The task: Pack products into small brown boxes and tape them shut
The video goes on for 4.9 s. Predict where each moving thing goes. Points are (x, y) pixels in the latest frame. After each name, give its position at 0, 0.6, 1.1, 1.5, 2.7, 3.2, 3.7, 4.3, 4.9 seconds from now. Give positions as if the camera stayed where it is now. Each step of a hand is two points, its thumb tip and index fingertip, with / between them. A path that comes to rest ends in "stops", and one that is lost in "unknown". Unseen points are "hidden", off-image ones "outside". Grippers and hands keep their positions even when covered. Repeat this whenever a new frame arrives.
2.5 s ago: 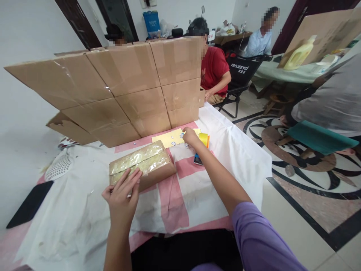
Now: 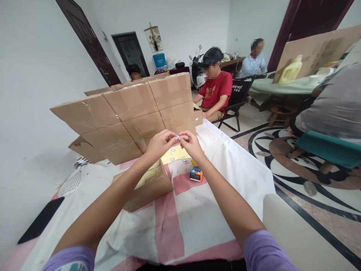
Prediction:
small taped brown box: (147, 186) (147, 186) (147, 186) (147, 186) (140, 185) (147, 185) (147, 185) (137, 186) (134, 185)
small white and blue sticker: (178, 137) (176, 139) (179, 141) (179, 140) (168, 149) (180, 139) (188, 133) (162, 175) (153, 176)
white sticker backing paper: hidden (173, 137) (169, 136) (171, 136) hidden (162, 138) hidden hidden hidden
left hand: (177, 139)/(176, 139) (174, 136)/(173, 139) (171, 135)/(170, 137) (172, 135)/(172, 130) (122, 168)/(123, 164) (162, 139)/(162, 139) (176, 138)/(177, 136) (130, 163)/(131, 171) (124, 165)/(125, 175)
right hand: (178, 139)/(179, 137) (180, 140)/(180, 139) (180, 141)/(180, 140) (181, 138)/(182, 140) (171, 147)/(173, 148) (181, 138)/(183, 140) (191, 133)/(192, 134) (163, 173)/(163, 172) (151, 175)/(155, 175)

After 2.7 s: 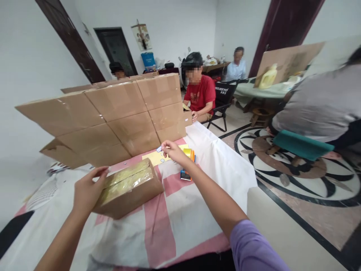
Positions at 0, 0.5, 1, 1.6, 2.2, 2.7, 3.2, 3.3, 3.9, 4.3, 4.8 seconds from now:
small taped brown box: (129, 188) (137, 188) (137, 188) (126, 189) (122, 188) (121, 188) (112, 188) stops
small white and blue sticker: (159, 149) (171, 139) (179, 133) (152, 175) (143, 177) (142, 176) (132, 175) stops
left hand: (109, 170)/(110, 167) (152, 139)/(152, 139) (166, 138)/(168, 136) (118, 166)/(119, 173) (111, 168)/(113, 179) (111, 168)/(112, 179) (102, 169)/(106, 180) (101, 169)/(105, 180) (100, 170)/(104, 181) (99, 170)/(102, 182) (99, 170)/(100, 183)
right hand: (162, 148)/(164, 148) (172, 138)/(174, 140) (181, 133)/(183, 134) (153, 174)/(154, 173) (142, 177)/(146, 176) (141, 175)/(143, 173) (132, 194)/(129, 179) (130, 195)/(128, 179) (131, 195)/(127, 175) stops

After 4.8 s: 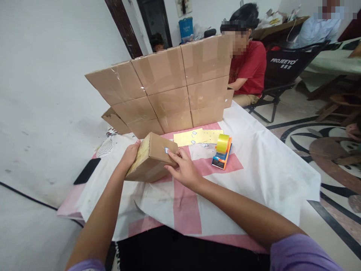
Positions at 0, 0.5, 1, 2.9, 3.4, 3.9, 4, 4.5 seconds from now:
small taped brown box: (150, 158) (149, 159) (153, 163) hidden (234, 110) stops
small brown box with flaps: (115, 121) (115, 121) (115, 121) (115, 121) (111, 121) (108, 126) (102, 129) (163, 135)
small white and blue sticker: (167, 151) (163, 151) (168, 156) hidden (226, 118) stops
right hand: (166, 166)/(166, 150) (165, 169)/(162, 148) (167, 180)/(165, 140) unknown

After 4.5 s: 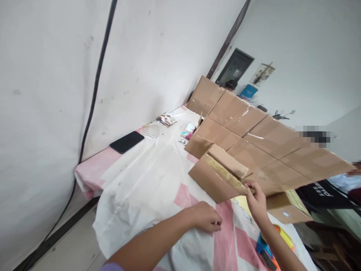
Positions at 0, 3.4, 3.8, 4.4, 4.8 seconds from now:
small brown box with flaps: (219, 175) (229, 176) (229, 176) (239, 192) (270, 248)
white product pouches: (166, 120) (189, 174) (297, 246) outside outside
left hand: (219, 229)/(214, 227) (224, 246)/(217, 257) (211, 195)/(208, 182) (220, 183)/(224, 184) (241, 251)/(247, 252)
right hand: (246, 183)/(244, 185) (198, 177)/(188, 164) (270, 235)/(249, 214) outside/(342, 248) (295, 260)/(289, 239)

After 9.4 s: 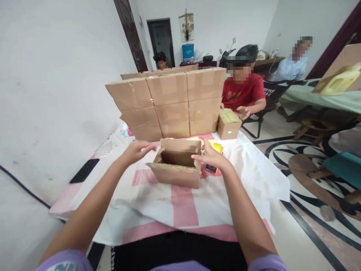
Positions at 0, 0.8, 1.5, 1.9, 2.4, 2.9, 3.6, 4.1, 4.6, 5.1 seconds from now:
orange and blue tape dispenser with yellow roll: (214, 160) (214, 160) (211, 157) (211, 153) (211, 146) (210, 150) (223, 148) (207, 159) (225, 151) (209, 158)
strip of clear tape: hidden hidden hidden hidden hidden hidden (207, 178) (188, 185) (115, 193) hidden
left hand: (154, 149)/(158, 151) (166, 164)/(173, 156) (178, 167)/(179, 154) (175, 166)/(176, 152) (179, 162)/(176, 150) (207, 159)/(209, 165) (205, 187)/(204, 195) (183, 184)/(184, 185) (113, 193)/(116, 193) (130, 185)/(135, 187)
right hand: (191, 157)/(196, 141) (190, 153)/(188, 145) (212, 149)/(215, 153) unknown

